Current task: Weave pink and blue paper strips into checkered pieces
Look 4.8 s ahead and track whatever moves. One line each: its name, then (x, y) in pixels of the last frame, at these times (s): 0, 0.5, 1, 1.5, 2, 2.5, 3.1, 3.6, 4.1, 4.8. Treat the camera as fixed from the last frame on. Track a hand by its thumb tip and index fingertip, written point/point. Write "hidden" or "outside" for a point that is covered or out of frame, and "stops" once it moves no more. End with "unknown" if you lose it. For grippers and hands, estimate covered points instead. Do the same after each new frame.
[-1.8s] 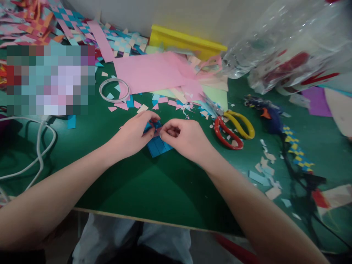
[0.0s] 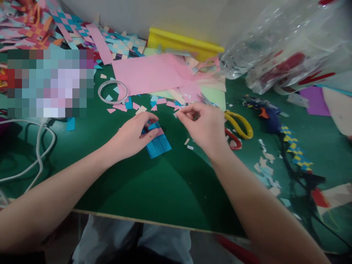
left hand: (156, 130)/(157, 123) (150, 130)/(157, 124) (150, 125)/(157, 120) (150, 126)/(155, 125) (150, 129)/(154, 129) (148, 127)/(153, 127) (145, 125)/(153, 126) (142, 125)/(153, 121) (145, 125)/(146, 118) (152, 138)/(154, 118)
right hand: (179, 114)/(178, 116) (180, 114)/(176, 115) (170, 135)/(163, 142) (167, 136)/(158, 141) (165, 136)/(157, 142) (166, 137)/(155, 142) (167, 139)/(162, 150) (172, 134)/(168, 145) (176, 127)/(166, 130) (174, 126)/(164, 128)

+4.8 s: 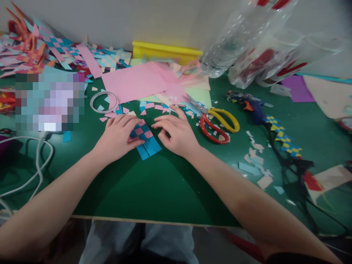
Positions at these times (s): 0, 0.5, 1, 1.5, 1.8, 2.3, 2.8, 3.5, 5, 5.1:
pink and blue woven paper piece: (143, 139) (143, 138) (140, 143) (148, 151) (151, 152) (143, 135) (141, 124) (141, 124) (146, 134) (146, 134)
left hand: (143, 141)/(144, 124) (143, 142)/(141, 120) (143, 135)/(142, 125) (139, 146)/(132, 141) (141, 143)/(139, 137) (141, 128)/(141, 126) (132, 114)/(134, 113) (128, 112)/(129, 116) (145, 132)/(142, 120) (146, 133)/(142, 122)
right hand: (162, 129)/(152, 131) (163, 130)/(151, 129) (165, 126)/(160, 124) (151, 141)/(139, 136) (151, 146)/(143, 134) (149, 131)/(154, 120) (153, 126)/(150, 118) (155, 123)/(155, 126) (154, 123)/(162, 109) (154, 122)/(158, 116)

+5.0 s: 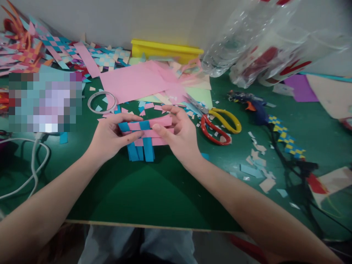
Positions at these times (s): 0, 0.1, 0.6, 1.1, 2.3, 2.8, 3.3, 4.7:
pink and blue woven paper piece: (145, 136) (145, 136) (144, 138) (144, 139) (142, 146) (142, 142) (142, 143) (141, 148)
left hand: (143, 134)/(141, 121) (144, 135)/(140, 123) (138, 125)/(138, 125) (138, 134)/(140, 125) (142, 139)/(139, 133) (141, 133)/(139, 126) (140, 132)/(137, 128) (146, 136)/(144, 133)
right hand: (153, 125)/(161, 110) (152, 124)/(156, 117) (154, 128)/(152, 129) (154, 125)/(152, 125) (152, 130)/(150, 131) (153, 129)/(151, 130) (152, 131)/(152, 133) (147, 137)/(146, 135)

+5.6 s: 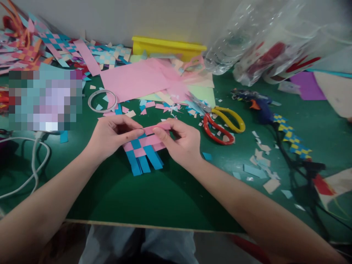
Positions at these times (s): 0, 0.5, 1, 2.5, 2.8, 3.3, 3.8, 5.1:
pink and blue woven paper piece: (143, 146) (144, 142) (149, 131) (146, 126) (143, 132) (140, 135) (138, 137) (145, 124)
left hand: (145, 133)/(141, 130) (144, 129)/(141, 120) (154, 146)/(153, 128) (149, 136)/(144, 132) (148, 135)/(144, 128) (144, 132)/(142, 128) (144, 129)/(141, 129) (137, 120)/(136, 118)
right hand: (154, 131)/(152, 132) (156, 128)/(154, 129) (167, 117)/(164, 120) (152, 125)/(153, 118) (149, 130)/(148, 123) (147, 132)/(146, 127) (146, 133)/(145, 129) (160, 119)/(160, 122)

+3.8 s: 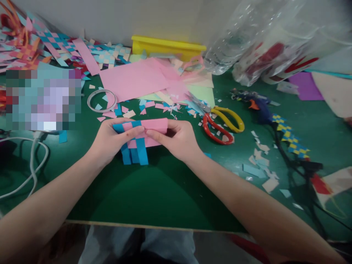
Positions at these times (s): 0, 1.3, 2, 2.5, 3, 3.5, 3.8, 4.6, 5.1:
pink and blue woven paper piece: (138, 137) (145, 124) (147, 123) (145, 120) (143, 121) (144, 131) (142, 135) (142, 139) (144, 147)
left hand: (144, 129)/(141, 129) (137, 120)/(136, 118) (135, 118)/(134, 122) (132, 116)/(132, 120) (131, 116)/(130, 121) (134, 117)/(132, 116) (133, 118)/(132, 118) (141, 127)/(138, 123) (143, 130)/(143, 119)
right hand: (146, 133)/(145, 129) (160, 119)/(160, 122) (161, 118)/(160, 117) (163, 116)/(163, 125) (161, 115)/(161, 115) (155, 122)/(157, 120) (155, 124)/(155, 121) (150, 127)/(152, 131) (150, 131)/(155, 137)

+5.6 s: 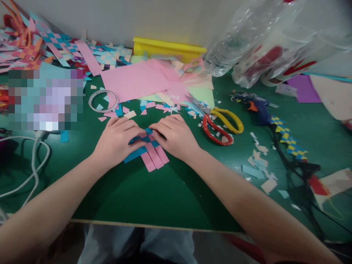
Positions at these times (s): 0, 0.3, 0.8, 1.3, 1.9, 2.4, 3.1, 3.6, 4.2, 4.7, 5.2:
thin white tape roll: (103, 100) (103, 100) (103, 100) (103, 101) (103, 100) (129, 107) (132, 119) (133, 120) (140, 128) (133, 121) (111, 105)
left hand: (146, 142)/(144, 136) (137, 132)/(138, 132) (137, 136)/(133, 138) (112, 114)/(114, 103) (109, 111)/(109, 111) (135, 124)/(136, 122) (141, 133)/(139, 134) (144, 135)/(141, 136) (143, 136)/(142, 139) (134, 126)/(133, 130) (118, 114)/(120, 114)
right hand: (155, 129)/(150, 130) (154, 132)/(147, 129) (151, 135)/(145, 133) (153, 132)/(147, 130) (158, 131)/(146, 132) (147, 143)/(138, 139) (154, 133)/(147, 129) (152, 134)/(147, 137) (153, 139)/(150, 148) (157, 136)/(154, 147) (156, 133)/(149, 140)

